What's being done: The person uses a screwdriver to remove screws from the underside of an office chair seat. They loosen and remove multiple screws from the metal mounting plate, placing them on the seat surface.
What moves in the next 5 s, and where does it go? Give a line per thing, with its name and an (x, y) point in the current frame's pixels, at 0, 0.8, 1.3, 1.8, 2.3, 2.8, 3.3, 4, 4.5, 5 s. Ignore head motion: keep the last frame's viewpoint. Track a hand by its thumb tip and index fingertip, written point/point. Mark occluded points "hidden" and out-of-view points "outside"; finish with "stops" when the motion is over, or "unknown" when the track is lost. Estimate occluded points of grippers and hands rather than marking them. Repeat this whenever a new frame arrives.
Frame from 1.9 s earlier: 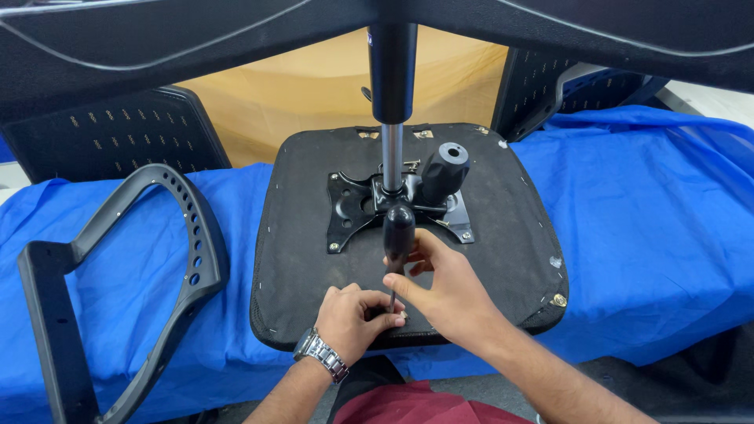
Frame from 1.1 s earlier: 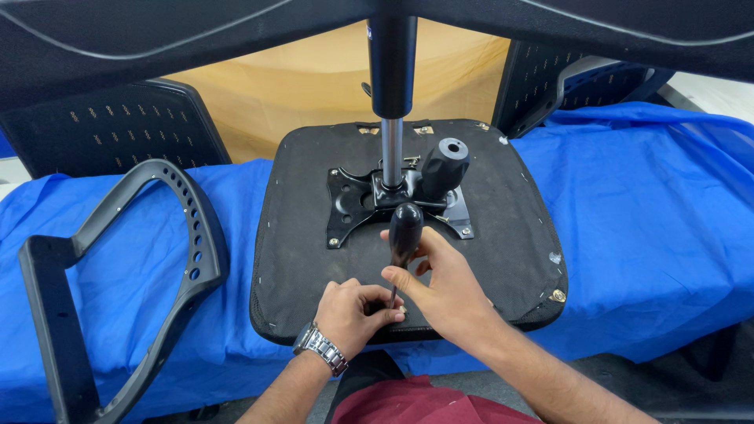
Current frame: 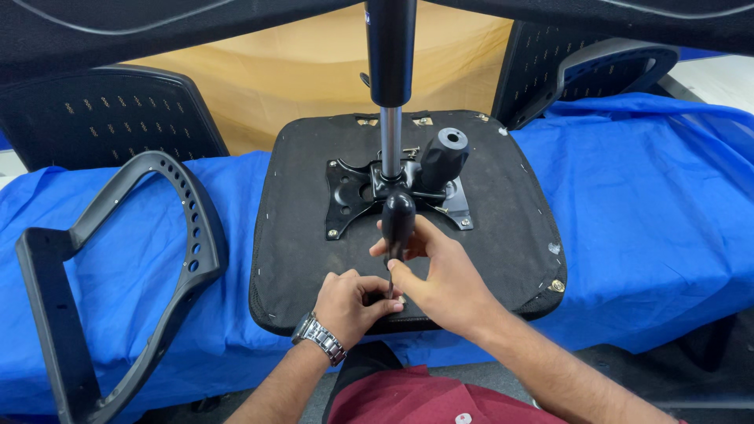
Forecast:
right hand: (392, 268)/(383, 232) (379, 270)/(381, 237) (377, 274)/(385, 246) (380, 274)/(386, 244) (380, 269)/(386, 239) (380, 269)/(385, 237) (381, 267)/(387, 237) (381, 276)/(383, 244) (378, 274)/(388, 250) (377, 275)/(386, 242)

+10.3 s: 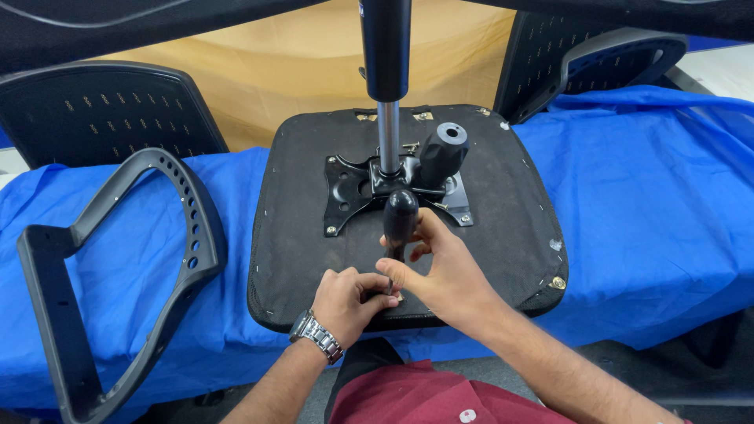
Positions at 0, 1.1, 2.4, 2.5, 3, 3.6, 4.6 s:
right hand: (382, 267)/(392, 231) (383, 270)/(395, 233) (392, 257)/(391, 224) (381, 265)/(393, 225) (381, 263)/(394, 216) (379, 262)/(393, 226) (380, 260)/(379, 225)

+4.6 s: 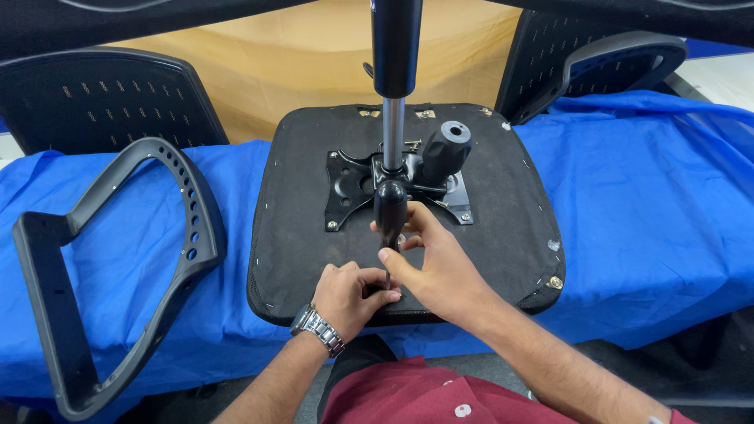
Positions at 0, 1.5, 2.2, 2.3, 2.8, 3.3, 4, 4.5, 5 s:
black-handled screwdriver: (390, 221) (400, 220) (400, 222) (398, 216) (399, 217) (403, 213) (406, 215) (404, 217) (395, 211)
right hand: (382, 254)/(382, 219) (389, 246)/(385, 202) (382, 254)/(383, 217) (386, 247)/(386, 210) (390, 248)/(385, 208) (398, 238)/(391, 201) (389, 250)/(393, 213) (385, 251)/(393, 217) (386, 244)/(389, 212)

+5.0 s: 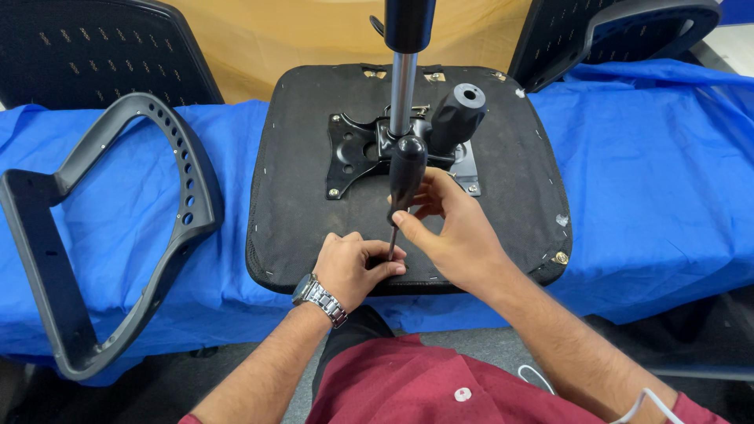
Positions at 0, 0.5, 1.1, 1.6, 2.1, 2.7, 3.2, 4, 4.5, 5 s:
black-handled screwdriver: (404, 183) (408, 181) (415, 184) (409, 190) (412, 192) (411, 197) (406, 187) (409, 201) (406, 196) (411, 194)
right hand: (394, 217)/(398, 183) (401, 215)/(402, 178) (399, 217)/(403, 174) (390, 227)/(399, 189) (387, 226)/(396, 187) (392, 230)/(393, 180) (394, 220)/(394, 184) (388, 236)/(391, 191) (390, 233)/(394, 188) (392, 228)/(393, 183)

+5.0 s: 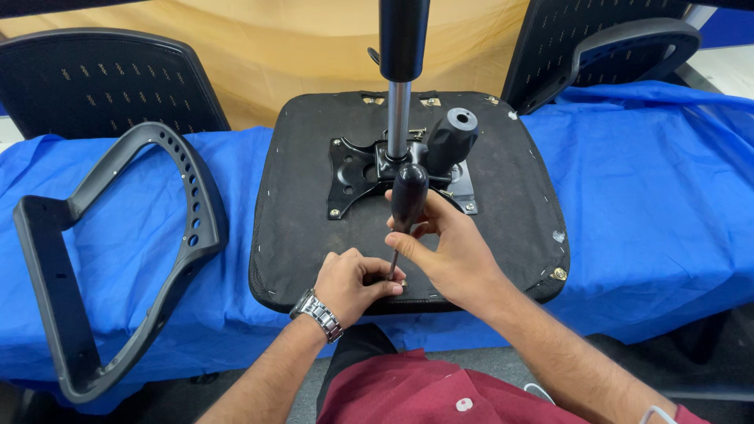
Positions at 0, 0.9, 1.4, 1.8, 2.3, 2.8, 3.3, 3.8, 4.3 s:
right hand: (387, 240)/(388, 197) (390, 238)/(392, 189) (401, 235)/(397, 189) (396, 227)/(406, 188) (394, 228)/(400, 176) (392, 221)/(402, 189) (392, 231)/(399, 187) (387, 234)/(398, 195) (386, 238)/(399, 205)

